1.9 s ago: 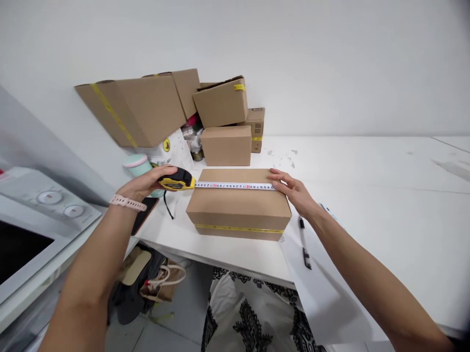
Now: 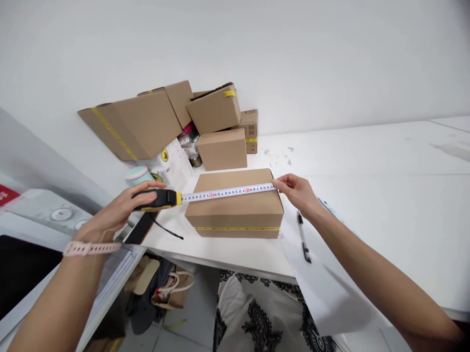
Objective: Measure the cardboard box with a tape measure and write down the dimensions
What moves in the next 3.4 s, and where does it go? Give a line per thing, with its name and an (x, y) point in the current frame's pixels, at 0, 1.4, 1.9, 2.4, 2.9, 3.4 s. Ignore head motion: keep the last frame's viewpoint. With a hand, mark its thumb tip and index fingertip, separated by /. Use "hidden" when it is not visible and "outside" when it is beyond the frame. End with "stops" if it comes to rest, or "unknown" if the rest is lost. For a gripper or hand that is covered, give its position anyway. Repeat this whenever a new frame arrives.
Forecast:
yellow and black tape measure: (157, 199) hidden hidden hidden (169, 235) (153, 220)
sealed cardboard box with yellow tape: (235, 203) (235, 203) (235, 203) (235, 203) (225, 200) (218, 206)
right hand: (272, 178)/(277, 183) (255, 170)/(262, 174) (252, 168)/(261, 173) (279, 187)/(280, 190) (273, 211)/(263, 202) (268, 231)/(266, 225)

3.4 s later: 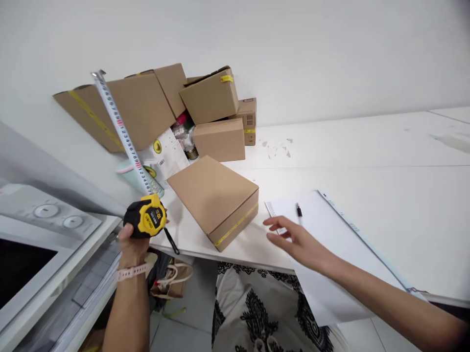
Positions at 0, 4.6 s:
yellow and black tape measure: (146, 216) (230, 193)
sealed cardboard box with yellow tape: (215, 200) (268, 212)
left hand: (132, 229)/(144, 206) (247, 219)/(231, 161)
right hand: (267, 225)/(264, 218) (322, 201)/(308, 187)

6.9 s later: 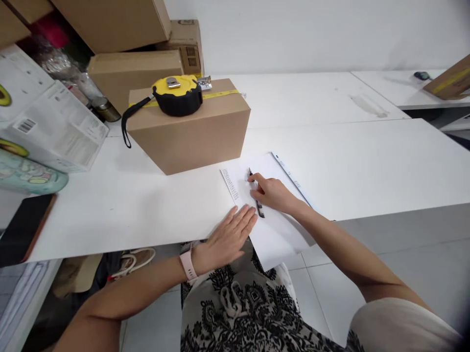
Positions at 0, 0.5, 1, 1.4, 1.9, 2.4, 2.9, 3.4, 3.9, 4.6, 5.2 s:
clear and black pen: (256, 194) (259, 175) (254, 164) (253, 178) (263, 175) (256, 168) (254, 172) stops
left hand: (249, 250)/(260, 216) (236, 230)/(253, 212) (240, 228)/(255, 210) (239, 229)/(251, 211) (236, 232)/(250, 211) (238, 225)/(249, 210) stops
right hand: (253, 191)/(248, 183) (252, 179)/(254, 187) (239, 182)/(241, 189) (236, 179)/(240, 185) (236, 184)/(239, 185) (237, 184)/(246, 188) (237, 190)/(245, 192) stops

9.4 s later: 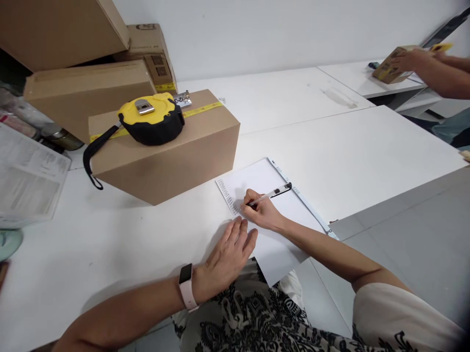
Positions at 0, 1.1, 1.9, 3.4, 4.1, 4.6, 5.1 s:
yellow and black tape measure: (152, 118) (152, 118) (152, 118) (112, 219) (134, 218) (124, 220) (107, 219)
clear and black pen: (267, 196) (267, 197) (246, 205) stops
left hand: (245, 250)/(254, 230) (247, 249)/(254, 230) (223, 207)/(220, 185) (130, 235)/(88, 188) (138, 234)/(141, 195) (128, 240)/(132, 200) (115, 237)/(112, 195)
right hand: (242, 207)/(249, 208) (240, 208)/(250, 208) (253, 189)/(240, 178) (239, 154)/(235, 151) (231, 156)/(232, 153) (236, 151)/(238, 148) (229, 142)/(231, 141)

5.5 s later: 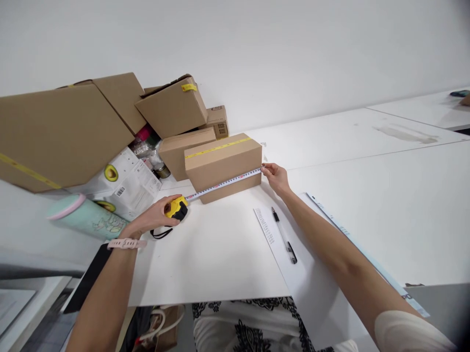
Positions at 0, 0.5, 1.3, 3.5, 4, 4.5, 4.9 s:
yellow and black tape measure: (176, 208) (175, 202) (172, 207) hidden (146, 213) (146, 209) (147, 208)
sealed cardboard box with yellow tape: (223, 167) (223, 167) (223, 167) (223, 167) (223, 167) (235, 193) (234, 194)
right hand: (260, 168)/(261, 166) (257, 167)/(256, 164) (252, 171)/(253, 168) (264, 163)/(263, 154) (264, 152)/(255, 160) (265, 156)/(254, 164) (262, 159)/(254, 165)

